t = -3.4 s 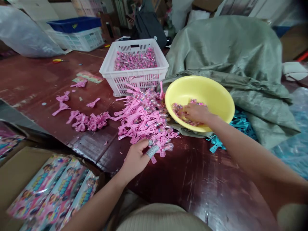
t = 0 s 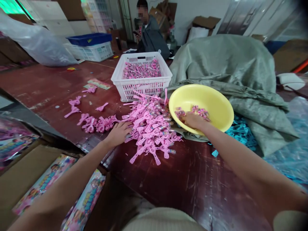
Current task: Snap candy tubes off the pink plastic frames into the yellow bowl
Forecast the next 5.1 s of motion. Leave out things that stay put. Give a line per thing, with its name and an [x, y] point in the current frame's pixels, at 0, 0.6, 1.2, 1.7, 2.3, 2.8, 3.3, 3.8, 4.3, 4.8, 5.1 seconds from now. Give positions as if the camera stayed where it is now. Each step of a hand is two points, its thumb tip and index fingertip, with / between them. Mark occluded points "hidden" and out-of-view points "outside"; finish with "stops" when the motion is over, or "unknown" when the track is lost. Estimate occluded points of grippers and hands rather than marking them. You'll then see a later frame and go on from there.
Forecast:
pink plastic frame: hidden [124, 138] [159, 154] [163, 144] [158, 141] [166, 146] [163, 143] [160, 128] hidden hidden hidden
pink plastic frame: hidden hidden hidden hidden hidden hidden hidden hidden hidden [103, 107] [136, 128]
clear candy tube with pink cap: hidden [179, 130] [166, 153] [170, 143] hidden hidden hidden hidden hidden hidden hidden
clear candy tube with pink cap: hidden hidden hidden hidden [188, 123] [176, 150] [173, 144] [170, 128] hidden hidden hidden
left hand: [126, 134]/[133, 131] [123, 143]/[122, 138] [154, 158]/[157, 163] [157, 151]/[157, 155] [165, 148]/[162, 148] [167, 152]/[164, 155] [165, 147]/[159, 150] [159, 128]/[154, 129] [123, 102]/[122, 97] [102, 117]/[105, 110] [133, 132]/[135, 128]
right hand: [183, 122]/[183, 121] [180, 135]/[178, 126] [170, 159]/[162, 151] [179, 133]/[174, 126] [185, 126]/[184, 123] [175, 156]/[171, 150] [173, 149]/[170, 143] [178, 138]/[176, 136] unknown

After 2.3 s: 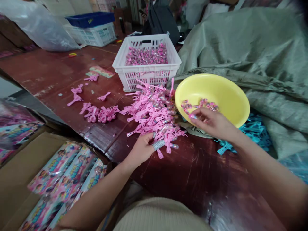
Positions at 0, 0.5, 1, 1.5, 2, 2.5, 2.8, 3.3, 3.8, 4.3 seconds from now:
pink plastic frame: [160, 136] [168, 142] [165, 139] [163, 122] hidden hidden hidden hidden hidden hidden
pink plastic frame: hidden hidden hidden hidden hidden [102, 96] [136, 120] [171, 143] [170, 147] [160, 138]
clear candy tube with pink cap: [194, 117] [179, 146] [176, 140] [174, 122] hidden hidden hidden hidden hidden hidden
clear candy tube with pink cap: hidden hidden hidden hidden hidden hidden [190, 119] [181, 141] hidden hidden
left hand: [167, 144]/[164, 143] [169, 148]/[166, 151] [167, 143]/[161, 145] [162, 122]/[156, 122] [124, 92]/[123, 86] [102, 107]/[105, 100] [133, 125]/[136, 121] [168, 148]/[170, 154] [161, 151]/[166, 151] [164, 144]/[161, 145]
right hand: [191, 121]/[190, 117] [178, 153]/[173, 146] [176, 146]/[173, 139] [182, 134]/[179, 131] unknown

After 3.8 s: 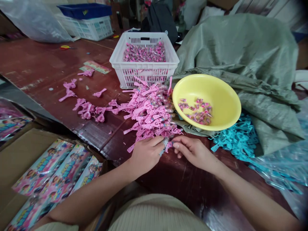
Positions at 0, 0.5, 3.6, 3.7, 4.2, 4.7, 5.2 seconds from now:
pink plastic frame: [167, 144] [158, 135] hidden hidden hidden hidden hidden
pink plastic frame: hidden hidden [150, 135] [154, 138] [151, 141] [165, 147] [165, 144]
clear candy tube with pink cap: hidden hidden hidden hidden [188, 117] [173, 148] [175, 144]
left hand: [158, 148]/[164, 148] [162, 141]/[158, 142] [153, 141]/[150, 129] [158, 143]/[155, 131] [157, 146]/[156, 144] [159, 151]/[161, 156] [157, 151]/[166, 148]
right hand: [175, 148]/[171, 146] [192, 115]/[193, 115] unknown

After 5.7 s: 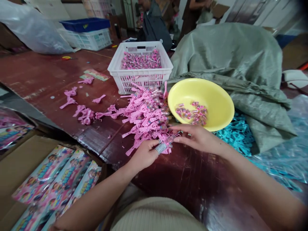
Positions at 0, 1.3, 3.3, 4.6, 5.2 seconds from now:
pink plastic frame: hidden hidden hidden [165, 131] [147, 96]
clear candy tube with pink cap: [173, 137] [166, 129] hidden hidden hidden
left hand: [162, 148]/[163, 155] [167, 144]/[166, 142] [109, 109]/[101, 107] [158, 131]/[160, 129] [144, 99]/[145, 95]
right hand: [175, 139]/[169, 130] [177, 141]/[171, 134] [186, 118]/[182, 115] [181, 125]/[179, 131] [176, 103]/[175, 110]

